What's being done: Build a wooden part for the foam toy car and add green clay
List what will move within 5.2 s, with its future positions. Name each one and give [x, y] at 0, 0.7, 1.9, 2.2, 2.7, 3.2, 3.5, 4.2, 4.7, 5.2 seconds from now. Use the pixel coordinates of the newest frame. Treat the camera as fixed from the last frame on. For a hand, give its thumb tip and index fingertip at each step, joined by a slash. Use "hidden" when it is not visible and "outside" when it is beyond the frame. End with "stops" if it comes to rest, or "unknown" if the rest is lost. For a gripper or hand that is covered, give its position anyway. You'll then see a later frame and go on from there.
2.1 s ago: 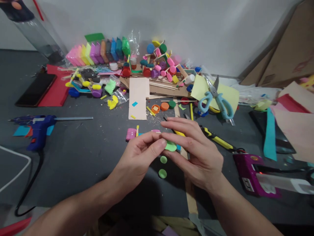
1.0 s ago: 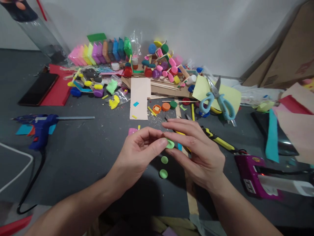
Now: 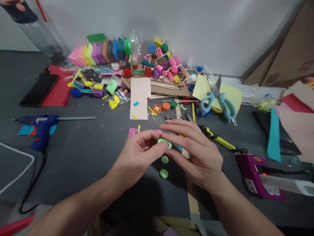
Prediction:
flattened light green clay piece: [165, 143] [168, 142] [170, 140] [172, 132] [156, 131] [154, 131] [155, 130] [156, 140] [153, 138] [153, 138]
left hand: [171, 141]/[171, 144] [166, 135]/[172, 141] [165, 134]/[167, 139] [138, 121]/[143, 118] [149, 139]/[152, 121] [148, 132]/[150, 126] [149, 132]/[150, 129] [159, 137]/[159, 150] [157, 136]/[154, 150] [158, 136]/[155, 149]
right hand: [164, 148]/[159, 137] [166, 146]/[161, 136] [168, 145]/[165, 136] [170, 136]/[168, 128] [156, 133]/[153, 126] [154, 133]/[151, 126] [155, 132]/[152, 126] [157, 145]/[150, 133] [156, 152]/[149, 123] [153, 159]/[150, 120]

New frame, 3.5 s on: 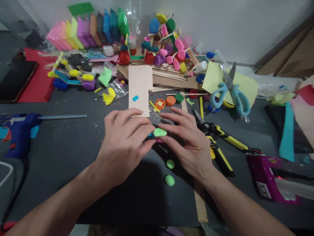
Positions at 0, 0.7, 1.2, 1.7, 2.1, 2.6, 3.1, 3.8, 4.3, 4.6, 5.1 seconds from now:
flattened light green clay piece: [160, 132] [165, 152] [160, 149] [161, 148] [166, 152] [166, 152] [165, 133] [164, 144] [163, 145] [163, 136] [167, 127]
left hand: [152, 134]/[153, 131] [169, 148]/[168, 163] [166, 145]/[161, 163] [166, 145]/[162, 160] [168, 147]/[163, 166] [162, 145]/[159, 164] [149, 136]/[149, 118] [156, 144]/[159, 145] [155, 144]/[160, 146] [153, 138]/[158, 126] [148, 135]/[155, 120]
right hand: [160, 135]/[156, 127] [166, 157]/[157, 143] [164, 167]/[155, 129] [161, 178]/[157, 125] [163, 158]/[157, 142] [162, 157]/[158, 144] [165, 135]/[160, 127] [158, 149]/[155, 139] [158, 150]/[154, 140] [161, 140]/[157, 132] [166, 131]/[161, 123]

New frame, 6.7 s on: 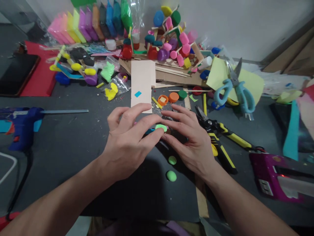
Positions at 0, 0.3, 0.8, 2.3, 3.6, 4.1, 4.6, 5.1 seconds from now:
right hand: [161, 133]/[158, 122] [162, 132]/[159, 123] [164, 133]/[163, 124] [183, 145]/[182, 149] [169, 170]/[176, 175] [171, 171]/[172, 168] [169, 171]/[173, 168] [168, 171]/[168, 166]

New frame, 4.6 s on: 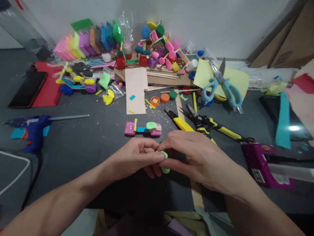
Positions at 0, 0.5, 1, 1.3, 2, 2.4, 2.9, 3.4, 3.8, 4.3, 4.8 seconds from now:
flattened light green clay piece: [164, 155] [164, 155] [161, 148] [160, 147] [160, 146] [160, 146] [161, 148] stops
left hand: [171, 155]/[164, 163] [171, 153]/[163, 162] [166, 149]/[162, 149] [165, 149]/[161, 151] [164, 147]/[161, 148] [163, 148]/[162, 151] [162, 146]/[162, 149] [162, 147]/[163, 150] [164, 152]/[162, 150] stops
right hand: [157, 160]/[162, 158] [157, 159]/[158, 156] [160, 147]/[168, 155] [160, 147]/[167, 155] [158, 147]/[164, 154] [158, 149]/[165, 155] [158, 148]/[167, 156] [160, 148]/[169, 157] [160, 148]/[168, 156] [160, 144]/[168, 154] [159, 143]/[167, 154]

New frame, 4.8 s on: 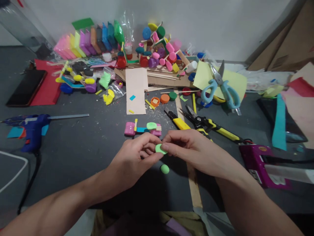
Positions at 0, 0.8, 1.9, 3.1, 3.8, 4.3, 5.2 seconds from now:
left hand: [164, 153]/[163, 149] [167, 149]/[161, 150] [164, 148]/[167, 153] [165, 152]/[171, 152] [166, 151]/[171, 154] [164, 149]/[165, 157] [165, 151]/[175, 162]
right hand: [159, 144]/[167, 154] [160, 145]/[164, 153] [157, 158]/[143, 136] [152, 158]/[148, 143] [155, 152]/[149, 138] [154, 155]/[147, 135] [148, 161]/[145, 144]

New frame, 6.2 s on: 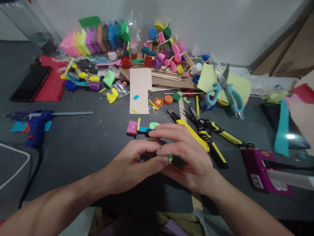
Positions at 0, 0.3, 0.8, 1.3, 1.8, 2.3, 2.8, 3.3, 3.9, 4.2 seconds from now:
flattened light green clay piece: [169, 158] [166, 157] [166, 150] [163, 145] [164, 148] [165, 151] [164, 150] [167, 143] [164, 128] [163, 128]
left hand: [173, 157]/[172, 168] [172, 158]/[174, 166] [166, 146]/[176, 162] [166, 146]/[171, 159] [167, 148]/[167, 160] [167, 146]/[171, 152] [163, 140]/[169, 144] [165, 138]/[168, 144] [172, 145]/[167, 137] [172, 145]/[165, 137]
right hand: [153, 163]/[156, 156] [153, 167]/[155, 150] [158, 160]/[154, 135] [158, 164]/[156, 121] [157, 155]/[155, 137] [157, 156]/[152, 139] [160, 157]/[153, 140] [167, 146]/[164, 137] [166, 130]/[160, 123] [164, 130]/[158, 123]

